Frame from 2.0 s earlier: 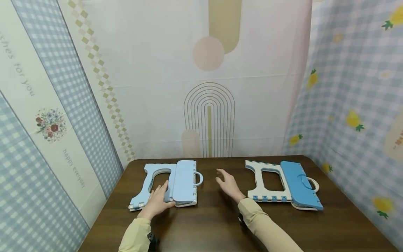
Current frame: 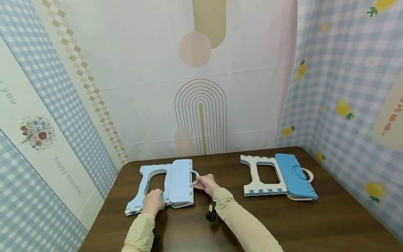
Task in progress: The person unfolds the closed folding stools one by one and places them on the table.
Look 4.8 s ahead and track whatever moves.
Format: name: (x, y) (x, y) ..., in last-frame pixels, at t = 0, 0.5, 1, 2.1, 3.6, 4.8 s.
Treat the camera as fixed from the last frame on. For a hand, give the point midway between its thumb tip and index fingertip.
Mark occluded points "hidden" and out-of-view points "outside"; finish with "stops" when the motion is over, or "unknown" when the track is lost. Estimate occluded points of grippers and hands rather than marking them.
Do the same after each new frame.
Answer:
light blue and white folding stool: (169, 183) (170, 180) (172, 175) (176, 169) (175, 168) (169, 168)
left hand: (164, 200) (166, 197) (171, 190) (176, 184) (178, 182) (174, 183)
right hand: (197, 179) (198, 171) (198, 157) (191, 141) (177, 136) (166, 138)

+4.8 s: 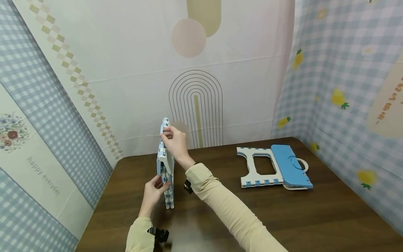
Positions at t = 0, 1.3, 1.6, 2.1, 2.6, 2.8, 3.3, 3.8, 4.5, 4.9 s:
left hand: (171, 179) (167, 179) (167, 179) (167, 179) (167, 179) (167, 179) (167, 179) (166, 180) (164, 180) (160, 180)
right hand: (162, 133) (167, 133) (173, 150) (167, 182) (165, 182) (165, 182) (168, 182) (173, 182) (178, 179) (178, 180)

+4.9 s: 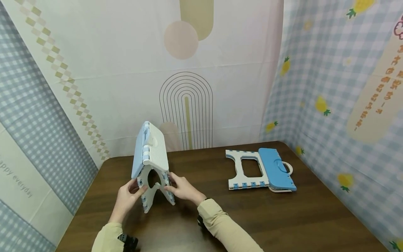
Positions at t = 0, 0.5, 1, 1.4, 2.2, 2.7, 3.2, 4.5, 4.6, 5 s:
left hand: (147, 181) (144, 181) (143, 180) (143, 180) (135, 183) (134, 139) (147, 141) unknown
right hand: (166, 181) (167, 182) (169, 181) (171, 179) (178, 169) (155, 137) (152, 137) (159, 142) stops

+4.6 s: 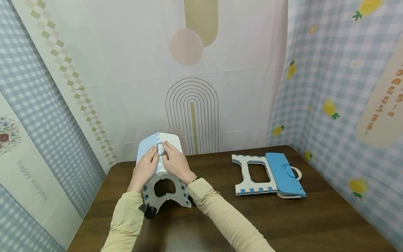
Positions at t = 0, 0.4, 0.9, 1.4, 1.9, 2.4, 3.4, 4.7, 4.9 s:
right hand: (166, 147) (167, 149) (167, 151) (167, 151) (178, 155) (235, 154) (300, 174) (300, 169) (299, 166)

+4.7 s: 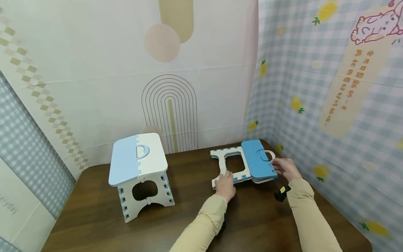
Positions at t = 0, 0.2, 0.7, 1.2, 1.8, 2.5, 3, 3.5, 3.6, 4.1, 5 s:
bright blue and white folding stool: (246, 164) (246, 163) (244, 159) (240, 153) (234, 149) (229, 151) stops
left hand: (235, 180) (233, 178) (232, 179) (232, 178) (232, 172) stops
right hand: (273, 161) (272, 158) (271, 149) (265, 139) (251, 128) (238, 125) (233, 126) (233, 125) (233, 126) (243, 135) (232, 164)

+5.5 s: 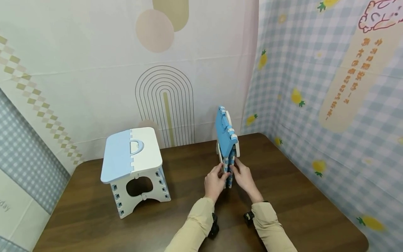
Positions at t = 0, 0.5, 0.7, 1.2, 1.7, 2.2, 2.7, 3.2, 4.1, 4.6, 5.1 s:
left hand: (228, 167) (228, 167) (228, 167) (223, 168) (220, 168) (219, 168) (218, 169) (205, 150) (228, 133) (227, 134) (226, 136)
right hand: (233, 160) (237, 159) (238, 159) (241, 159) (242, 159) (245, 158) (246, 157) unknown

